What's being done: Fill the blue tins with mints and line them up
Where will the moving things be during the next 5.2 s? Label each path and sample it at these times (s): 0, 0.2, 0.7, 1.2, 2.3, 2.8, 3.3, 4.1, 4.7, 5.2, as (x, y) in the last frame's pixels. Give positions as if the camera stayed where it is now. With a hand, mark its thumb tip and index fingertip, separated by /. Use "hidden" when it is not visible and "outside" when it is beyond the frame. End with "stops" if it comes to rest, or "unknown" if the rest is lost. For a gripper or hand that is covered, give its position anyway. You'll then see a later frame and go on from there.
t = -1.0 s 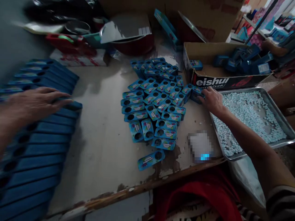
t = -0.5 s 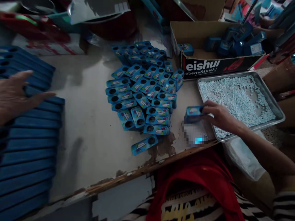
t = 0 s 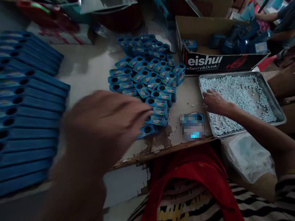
left hand: (146, 107)/(153, 103) (186, 102)/(188, 104) (192, 102)/(194, 101) (219, 87)/(214, 78) (178, 132)/(180, 122) (182, 140)/(178, 124) (175, 142)/(172, 127) (178, 137)/(174, 126) (180, 135)/(173, 122) (184, 130)/(178, 115)
right hand: (204, 105)/(205, 106) (201, 104)/(200, 106) (205, 104)/(206, 103) (220, 101)/(217, 100) (225, 105)/(226, 105) (214, 113)/(215, 108) (198, 119)/(198, 116) (225, 105)/(228, 105) (206, 108)/(206, 108) (202, 111)/(204, 111)

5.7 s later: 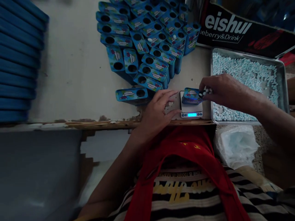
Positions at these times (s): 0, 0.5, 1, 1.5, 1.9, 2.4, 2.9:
left hand: (179, 109)/(178, 92) (178, 109)/(177, 94) (176, 113)/(177, 103) (175, 109)/(176, 98) (176, 109)/(177, 98) (177, 104)/(177, 91) (191, 104)/(196, 87)
right hand: (202, 95)/(199, 93) (216, 81)/(217, 78) (218, 98)/(221, 94) (204, 94)/(200, 95) (200, 91)/(202, 90) (226, 71)/(229, 64) (201, 70)/(202, 68)

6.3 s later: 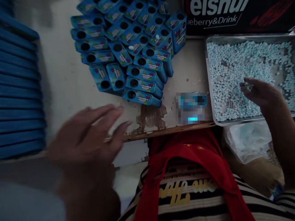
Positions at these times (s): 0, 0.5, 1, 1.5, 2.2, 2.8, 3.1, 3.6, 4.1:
left hand: (140, 125)/(135, 108) (169, 115)/(171, 105) (166, 117)/(167, 104) (167, 117)/(169, 105) (171, 119)/(173, 108) (175, 121)/(175, 121) (176, 110)/(176, 109) (171, 103)/(170, 100) (164, 106)/(161, 103)
right hand: (239, 80)/(244, 83) (217, 95)/(220, 94) (201, 104)/(197, 101) (199, 105)/(196, 99) (238, 90)/(242, 87) (221, 93)/(222, 91) (210, 87)/(214, 90) (197, 92)/(206, 95) (192, 96)/(200, 97)

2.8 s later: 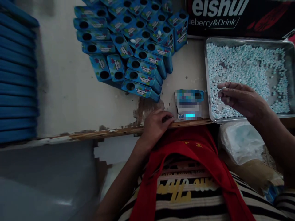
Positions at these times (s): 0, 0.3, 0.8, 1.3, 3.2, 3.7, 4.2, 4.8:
blue mint tin: (190, 96) (190, 96) (190, 96) (190, 96) outside outside (8, 1) (8, 1)
blue mint tin: (139, 90) (139, 90) (139, 90) (139, 90) hidden hidden (185, 90) (188, 98)
left hand: (172, 118)/(172, 118) (173, 104)/(174, 104) (169, 96)/(168, 93) (162, 99)/(159, 96) unknown
right hand: (217, 89)/(219, 88) (206, 80)/(211, 86) (194, 85)/(203, 90) (190, 90)/(198, 92) unknown

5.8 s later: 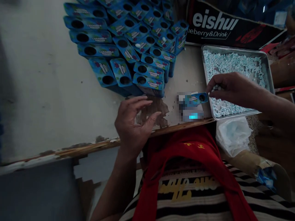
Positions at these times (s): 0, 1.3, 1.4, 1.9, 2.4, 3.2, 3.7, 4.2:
blue mint tin: (196, 99) (220, 92) (231, 91) (197, 93) (197, 98) stops
left hand: (157, 111)/(151, 103) (206, 91)/(216, 88) (217, 89)/(226, 88) (194, 100)/(183, 89) (174, 110)/(159, 95) (154, 118)/(126, 104) unknown
right hand: (209, 95)/(208, 95) (226, 80)/(217, 86) (224, 81)/(217, 85) (216, 93)/(217, 88) (212, 92)/(211, 88) (209, 85)/(210, 86) (201, 90)/(207, 93) (208, 61)/(210, 70)

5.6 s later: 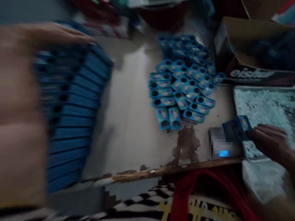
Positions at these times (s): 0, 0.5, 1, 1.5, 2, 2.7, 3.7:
blue mint tin: hidden (229, 142) (234, 143) (234, 143) (236, 146) stops

